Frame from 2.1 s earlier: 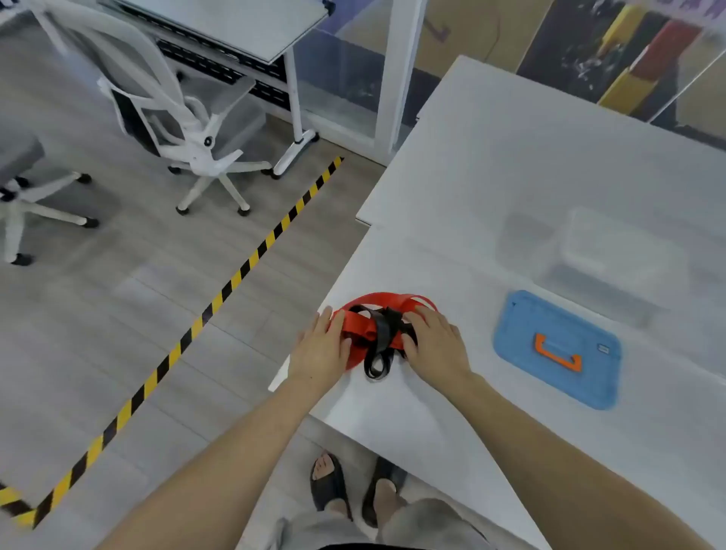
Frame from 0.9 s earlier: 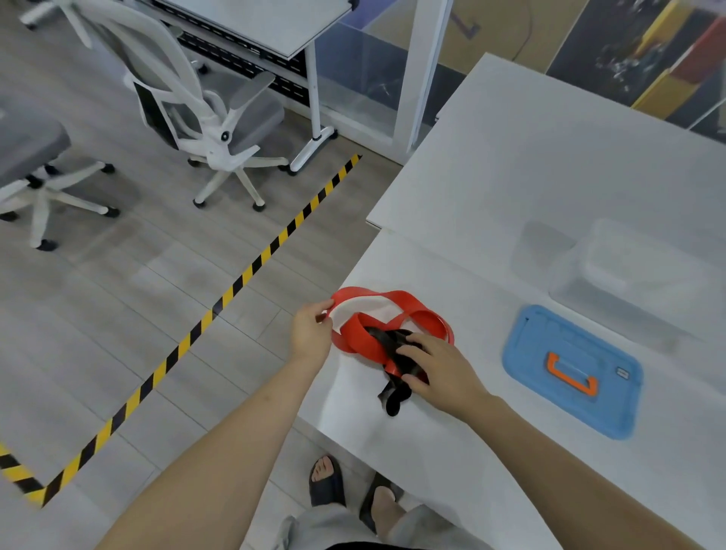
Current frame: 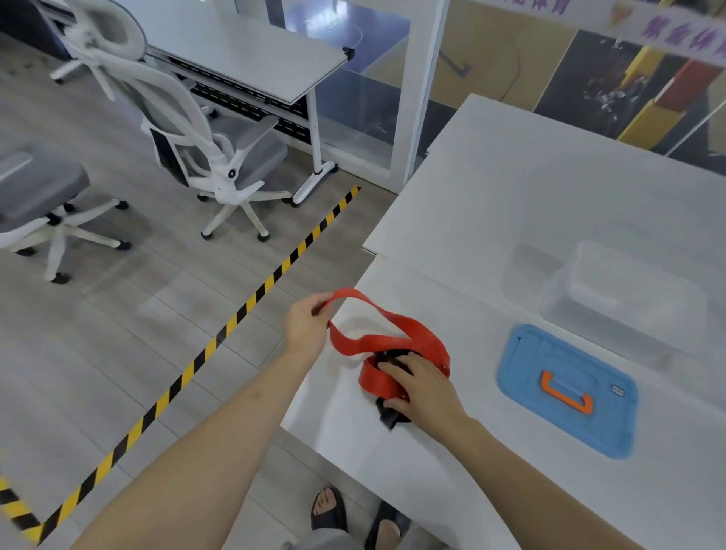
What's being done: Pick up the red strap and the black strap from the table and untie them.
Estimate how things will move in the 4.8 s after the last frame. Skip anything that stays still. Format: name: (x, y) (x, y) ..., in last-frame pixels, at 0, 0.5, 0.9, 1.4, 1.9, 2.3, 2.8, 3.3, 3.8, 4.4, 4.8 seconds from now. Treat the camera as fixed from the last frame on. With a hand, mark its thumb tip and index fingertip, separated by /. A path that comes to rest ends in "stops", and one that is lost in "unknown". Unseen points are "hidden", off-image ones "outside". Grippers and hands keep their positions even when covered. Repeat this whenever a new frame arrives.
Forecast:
red strap: (397, 338) (400, 333) (409, 322) (423, 337) (424, 360) (432, 346) (428, 345) (425, 346) (418, 356) (442, 346) (442, 356)
black strap: (391, 383) (389, 372) (390, 363) (393, 357) (380, 368) (371, 370) (372, 367) (362, 374) (375, 370) (378, 358) (376, 367)
left hand: (330, 306)/(339, 297) (362, 319)/(375, 308) (363, 321)/(366, 313) (405, 368)/(397, 349) (374, 396)/(378, 360) (360, 394)/(369, 361) (389, 372)/(370, 363) (362, 386)/(328, 343) (351, 377)/(368, 363) (369, 366)/(357, 348) (341, 356)/(334, 356)
right hand: (385, 403)/(381, 363) (418, 346)/(436, 315) (443, 333)/(443, 340) (449, 355)/(448, 343) (459, 390)/(455, 373) (404, 373)/(404, 362) (410, 376)/(409, 349) (403, 371)/(414, 372) (410, 373)/(415, 360) (403, 340)/(405, 331) (406, 340)/(409, 354)

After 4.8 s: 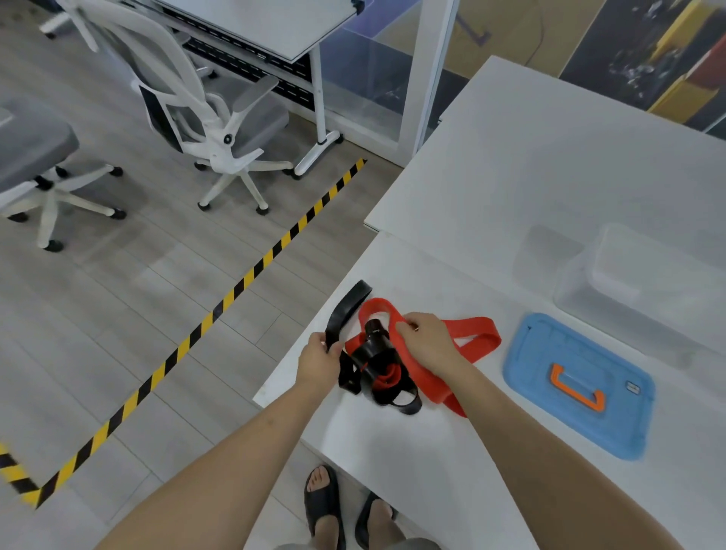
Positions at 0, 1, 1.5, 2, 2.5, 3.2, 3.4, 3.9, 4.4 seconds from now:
red strap: (445, 346) (424, 367) (439, 335) (418, 400) (421, 407) (420, 404) (415, 405) (423, 395) (428, 401)
black strap: (372, 354) (375, 366) (374, 358) (370, 352) (373, 353) (376, 346) (374, 342) (373, 336) (374, 349)
left hand: (334, 341)/(328, 341) (370, 379)/(379, 373) (364, 381)/(362, 348) (361, 364)/(361, 342) (352, 349)/(357, 332) (375, 371)/(360, 345) (373, 378)/(360, 349) (356, 367)/(344, 343) (328, 346)/(335, 343)
right hand: (406, 326)/(409, 342) (449, 349)/(438, 339) (474, 334)/(464, 318) (403, 361)/(404, 327) (390, 363)/(387, 347) (391, 363)/(394, 339) (392, 374)/(389, 346) (417, 389)/(411, 363) (429, 378)/(419, 353)

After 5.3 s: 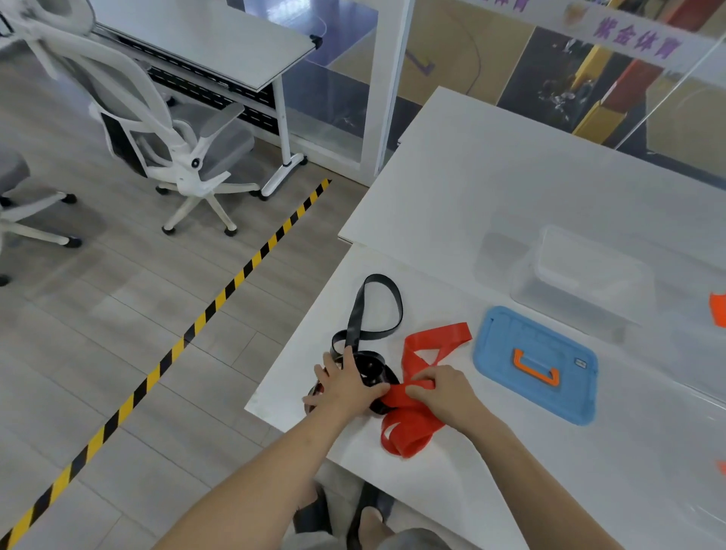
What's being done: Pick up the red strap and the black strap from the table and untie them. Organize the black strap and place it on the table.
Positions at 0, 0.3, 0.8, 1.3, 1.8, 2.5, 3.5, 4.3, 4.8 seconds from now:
red strap: (415, 391) (424, 388) (421, 389) (417, 381) (416, 387) (512, 443) (535, 458) (520, 472) (520, 472)
black strap: (363, 357) (365, 354) (361, 353) (362, 353) (362, 358) (379, 377) (386, 389) (348, 368) (339, 357)
left hand: (392, 385)/(349, 345) (359, 385)/(362, 354) (342, 376)/(342, 353) (343, 380)/(347, 361) (353, 381)/(349, 365) (383, 412)/(374, 385) (363, 429)/(360, 403) (323, 418)/(320, 376) (321, 396)/(312, 358)
right hand: (407, 385)/(409, 380) (434, 380)/(430, 378) (445, 402)/(450, 399) (395, 409)/(428, 345) (430, 392)/(433, 364) (535, 463)/(532, 431) (469, 447)/(464, 419) (370, 401)/(358, 346) (365, 379)/(347, 330)

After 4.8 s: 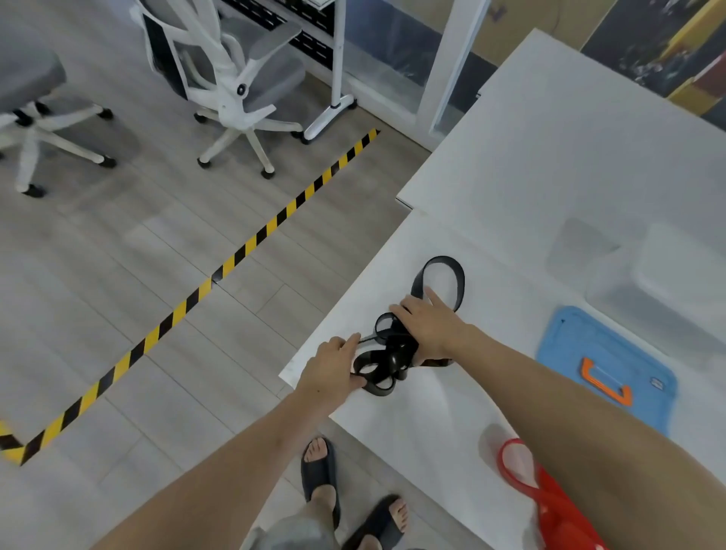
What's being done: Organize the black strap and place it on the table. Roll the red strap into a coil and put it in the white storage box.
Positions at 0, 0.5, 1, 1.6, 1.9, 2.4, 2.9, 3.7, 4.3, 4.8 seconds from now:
red strap: (556, 505) (556, 505) (556, 505) (556, 505) (556, 505) (556, 505) (556, 505) (581, 489) (563, 481) (614, 508)
black strap: (395, 342) (470, 365) outside outside outside outside outside outside stops
left hand: (364, 378)/(357, 334) (390, 369)/(407, 320) outside outside outside outside outside outside (552, 514)/(560, 471) (649, 518)/(645, 475)
right hand: (412, 366)/(398, 308) (472, 375)/(477, 349) outside outside outside outside outside outside outside/(653, 548) outside

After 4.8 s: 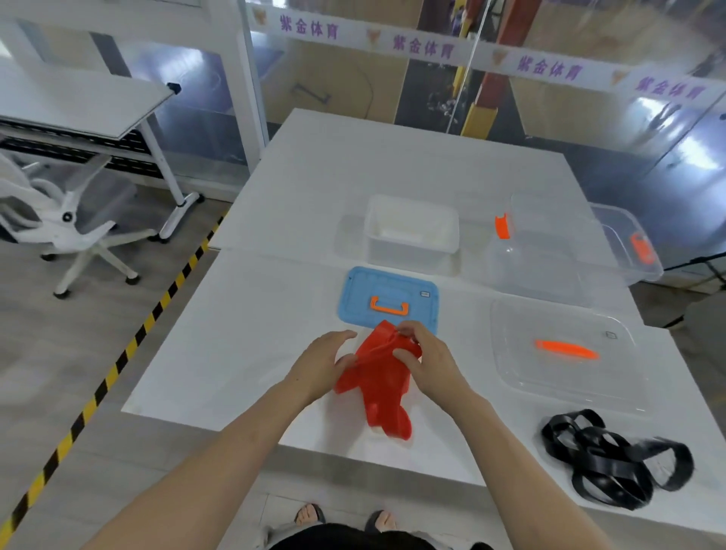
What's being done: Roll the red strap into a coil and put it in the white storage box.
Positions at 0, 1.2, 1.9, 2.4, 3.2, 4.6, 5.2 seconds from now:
red strap: (380, 374) (371, 384) (378, 357) (369, 339) (371, 307) (392, 290) (407, 280)
left hand: (352, 354)/(353, 333) (333, 349)/(338, 349) (383, 326)/(392, 303) (390, 292)/(387, 266) (369, 221)/(347, 174) (395, 253)/(383, 234) (399, 229)/(399, 194)
right hand: (399, 350)/(395, 332) (433, 363)/(434, 350) (402, 292)/(410, 282) (380, 259)/(389, 253) (382, 272)/(393, 253) (400, 259)/(408, 236) (409, 262)/(421, 242)

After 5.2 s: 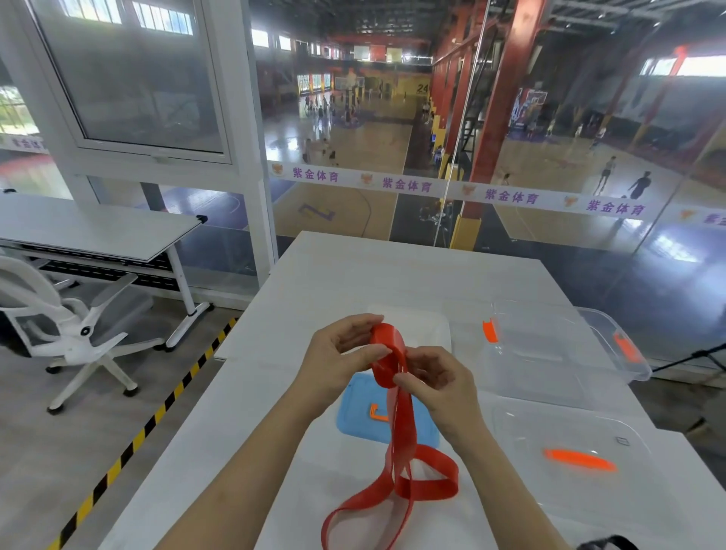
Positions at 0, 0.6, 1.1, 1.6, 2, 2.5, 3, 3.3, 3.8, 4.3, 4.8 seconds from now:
red strap: (397, 391) (409, 376) (405, 359) (405, 361) (401, 352) (399, 341) (404, 343) (407, 335) (404, 322) (401, 324) (398, 353)
left hand: (383, 347)/(381, 318) (367, 320)/(368, 300) (379, 340)/(372, 334) (401, 340)/(395, 323) (385, 330)/(390, 305) (395, 339)/(392, 307) (405, 334)/(407, 314) (397, 308)/(403, 296) (375, 305)/(381, 293) (370, 314)/(379, 302) (402, 350)/(405, 327)
right hand: (395, 375)/(404, 357) (411, 363)/(420, 346) (415, 351)/(419, 333) (412, 358)/(418, 337) (412, 356)/(420, 339) (406, 333)/(409, 317) (410, 338)/(415, 318) (417, 349)/(423, 327) (423, 330)/(430, 315) (420, 326)/(427, 312) (407, 349)/(409, 325)

